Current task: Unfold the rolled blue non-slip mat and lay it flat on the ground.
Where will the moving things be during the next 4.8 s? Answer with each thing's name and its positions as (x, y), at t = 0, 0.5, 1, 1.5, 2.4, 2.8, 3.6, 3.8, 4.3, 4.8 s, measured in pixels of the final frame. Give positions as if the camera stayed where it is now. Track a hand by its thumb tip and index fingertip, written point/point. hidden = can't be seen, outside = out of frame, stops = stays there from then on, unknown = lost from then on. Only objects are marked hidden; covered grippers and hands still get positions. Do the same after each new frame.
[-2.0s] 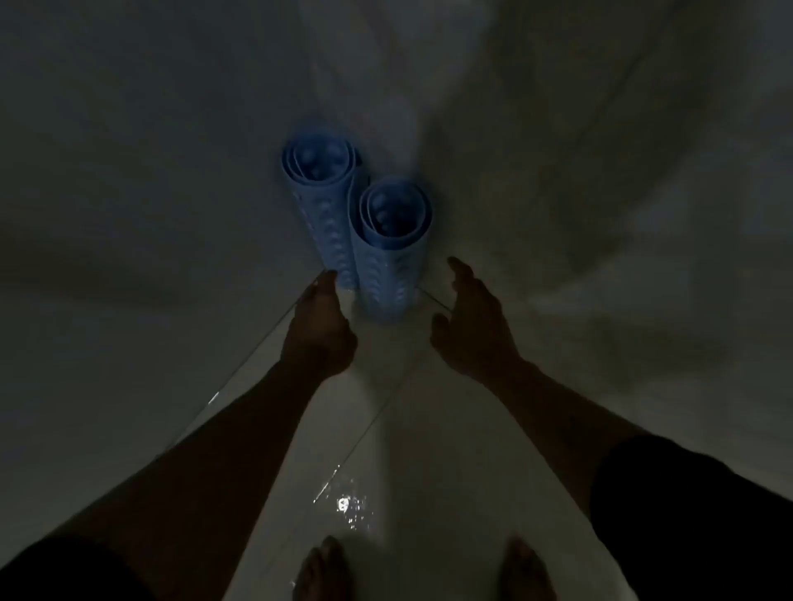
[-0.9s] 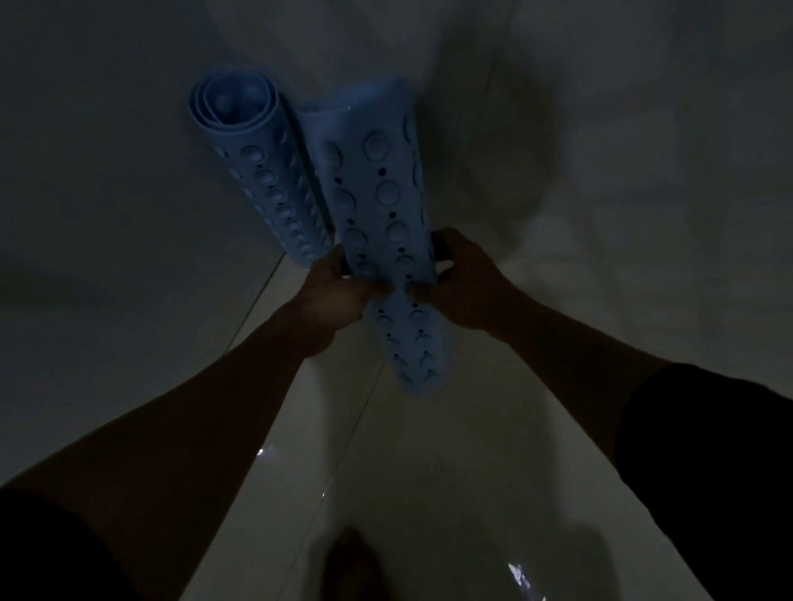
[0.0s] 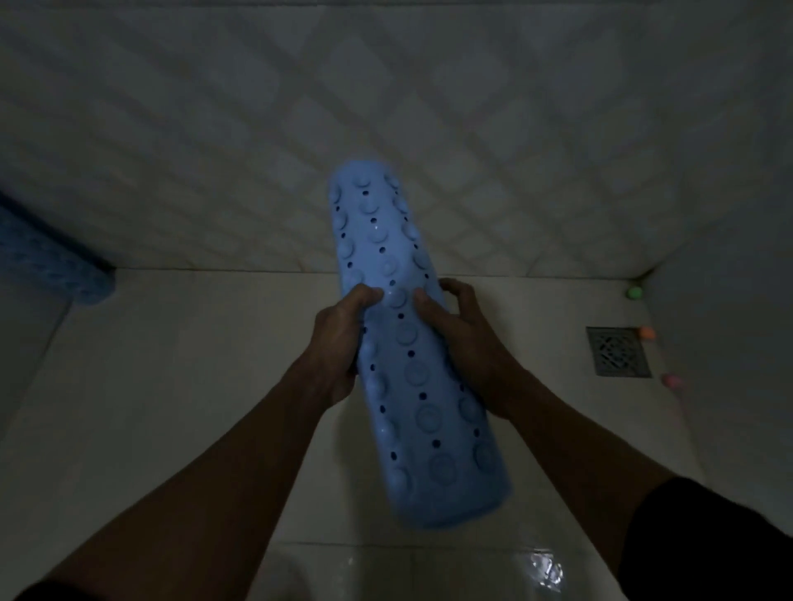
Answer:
blue non-slip mat: (406, 337) (462, 396) (457, 385) (448, 385) (401, 385) (386, 385) (372, 390) (370, 391) (364, 386) (358, 382)
left hand: (389, 296)/(398, 303) (461, 371)/(463, 367) (460, 367)/(437, 357) (438, 369)/(422, 356) (384, 397)/(371, 380) (347, 398)/(340, 387) (296, 407)/(275, 390) (282, 407)/(266, 392) (258, 412)/(252, 402) (238, 401)/(233, 377)
right hand: (410, 296)/(427, 289) (474, 375)/(489, 355) (464, 369)/(477, 352) (462, 373)/(473, 354) (411, 387)/(421, 372) (367, 387)/(382, 373) (302, 387)/(320, 372) (306, 386)/(320, 372) (264, 389)/(281, 372) (255, 375)/(272, 361)

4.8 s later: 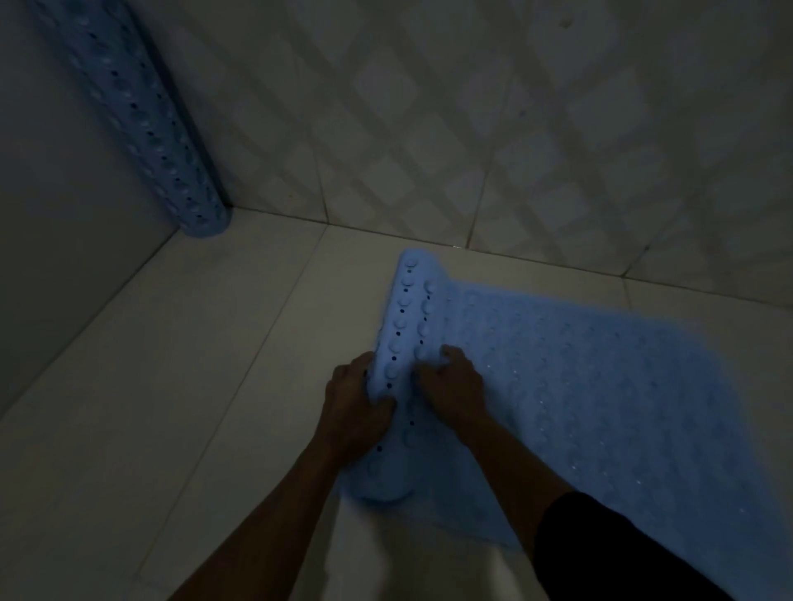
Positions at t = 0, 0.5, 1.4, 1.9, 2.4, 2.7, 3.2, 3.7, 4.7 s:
blue non-slip mat: (551, 415) (529, 413) (498, 394) (497, 404) stops
left hand: (390, 399)/(377, 363) (344, 392)/(332, 363) (357, 338)/(341, 305) (384, 315)/(381, 282) (383, 311)/(381, 280) (382, 310)/(373, 281) (391, 406)/(376, 364) (385, 405)/(381, 369) (608, 461)/(600, 413)
right hand: (419, 365)/(437, 353) (359, 373)/(356, 340) (397, 332)/(405, 300) (396, 328)/(411, 290) (397, 327)/(411, 293) (399, 326)/(409, 298) (407, 431)/(419, 382) (405, 433)/(417, 387) (636, 480)/(666, 435)

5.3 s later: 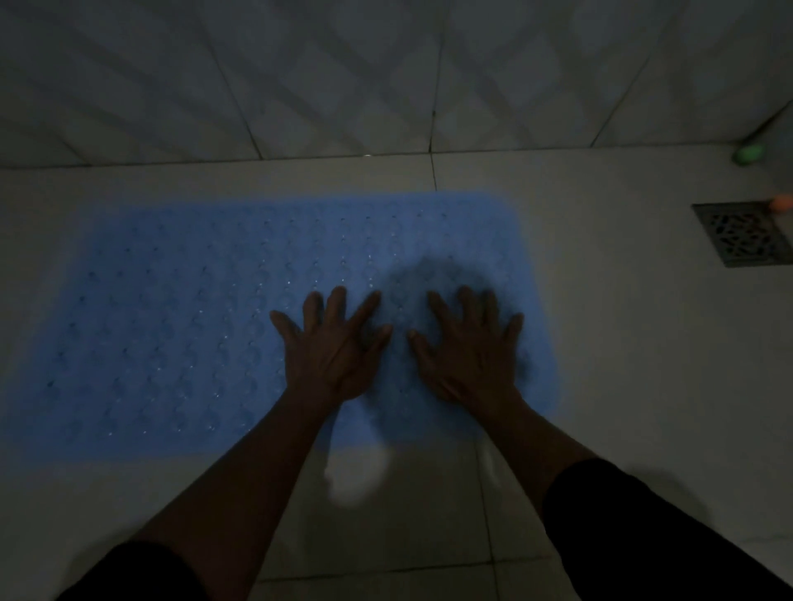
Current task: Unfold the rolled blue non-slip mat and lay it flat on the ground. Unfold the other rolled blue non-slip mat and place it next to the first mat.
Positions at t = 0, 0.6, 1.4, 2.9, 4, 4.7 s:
left hand: (388, 327)/(374, 288) (383, 243)/(370, 206) (376, 238)/(369, 206) outside outside outside
right hand: (412, 332)/(435, 289) (404, 248)/(427, 206) (405, 249)/(421, 217) outside outside outside

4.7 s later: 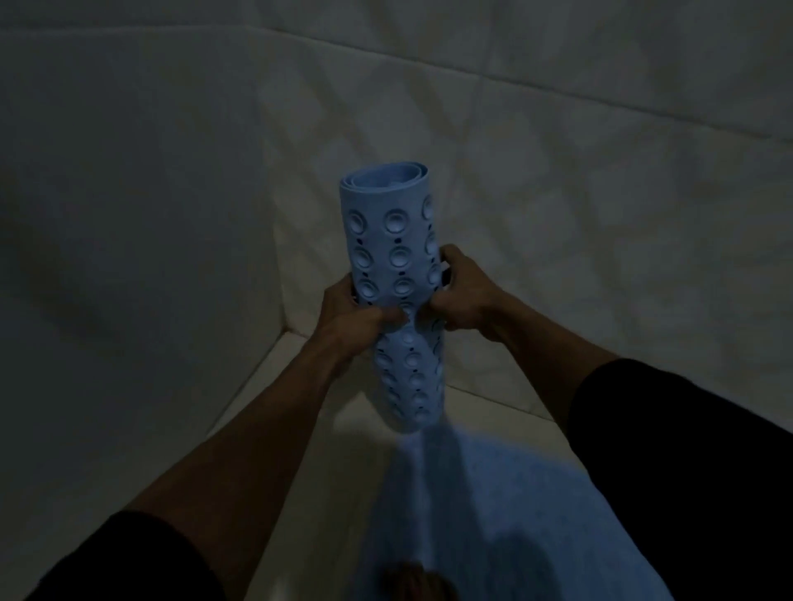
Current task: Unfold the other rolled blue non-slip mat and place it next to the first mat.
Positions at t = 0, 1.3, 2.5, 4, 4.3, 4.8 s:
blue non-slip mat: (399, 297) outside outside outside outside outside
left hand: (405, 318)/(396, 283) outside outside outside outside outside
right hand: (414, 304)/(427, 267) outside outside outside outside outside

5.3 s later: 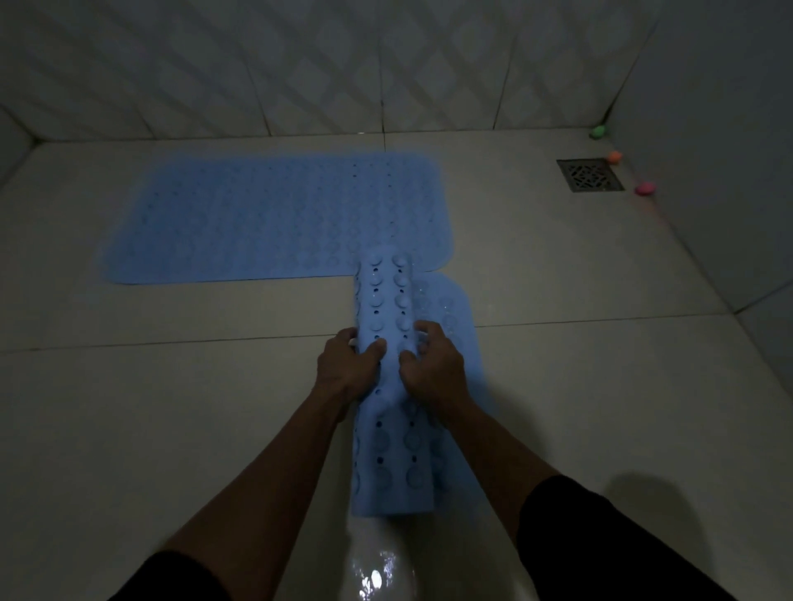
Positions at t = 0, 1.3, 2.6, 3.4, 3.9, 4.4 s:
blue non-slip mat: (399, 382) (353, 384) (319, 376) (288, 377) (263, 381) (263, 381)
left hand: (389, 338)/(360, 331) (261, 336)/(252, 350) (177, 369)/(156, 360) (101, 384)/(73, 353) (100, 356)/(89, 333) (124, 345)/(104, 318)
right hand: (402, 351)/(412, 327) (282, 353)/(316, 326) (185, 346)/(190, 323) (150, 363)/(149, 321) (151, 344)/(156, 318) (148, 332)/(154, 296)

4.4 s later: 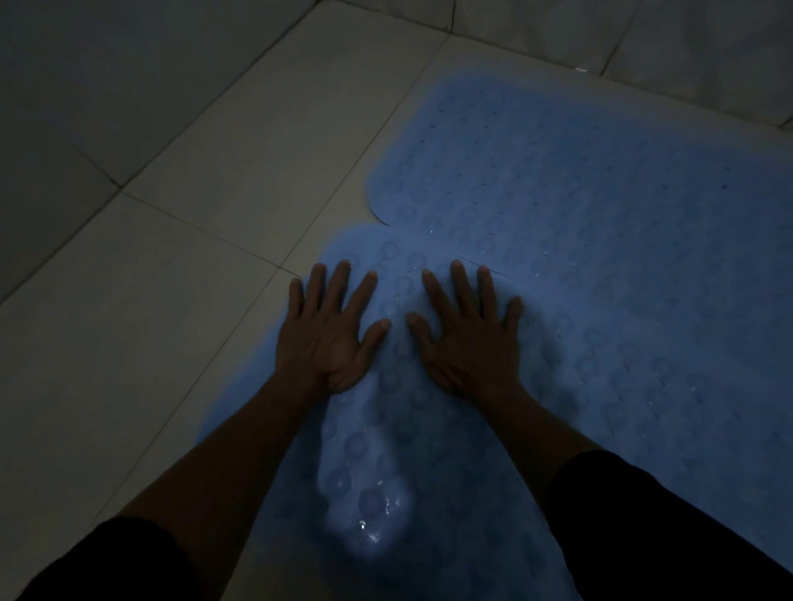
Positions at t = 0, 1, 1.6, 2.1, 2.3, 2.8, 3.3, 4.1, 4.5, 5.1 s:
left hand: (383, 318)/(367, 268) (382, 316)/(371, 264) (349, 465)/(335, 403) (348, 463)/(334, 404) (363, 467)/(344, 406) outside/(662, 534) outside/(697, 554) (715, 443)/(684, 372) (703, 414)/(690, 348) (679, 402)/(675, 352)
right hand: (415, 316)/(433, 269) (416, 315)/(426, 278) (377, 494)/(396, 430) (377, 492)/(392, 433) (404, 512)/(408, 450) outside/(783, 593) outside/(786, 588) (773, 449)/outside (719, 432)/(762, 387) (717, 425)/(752, 385)

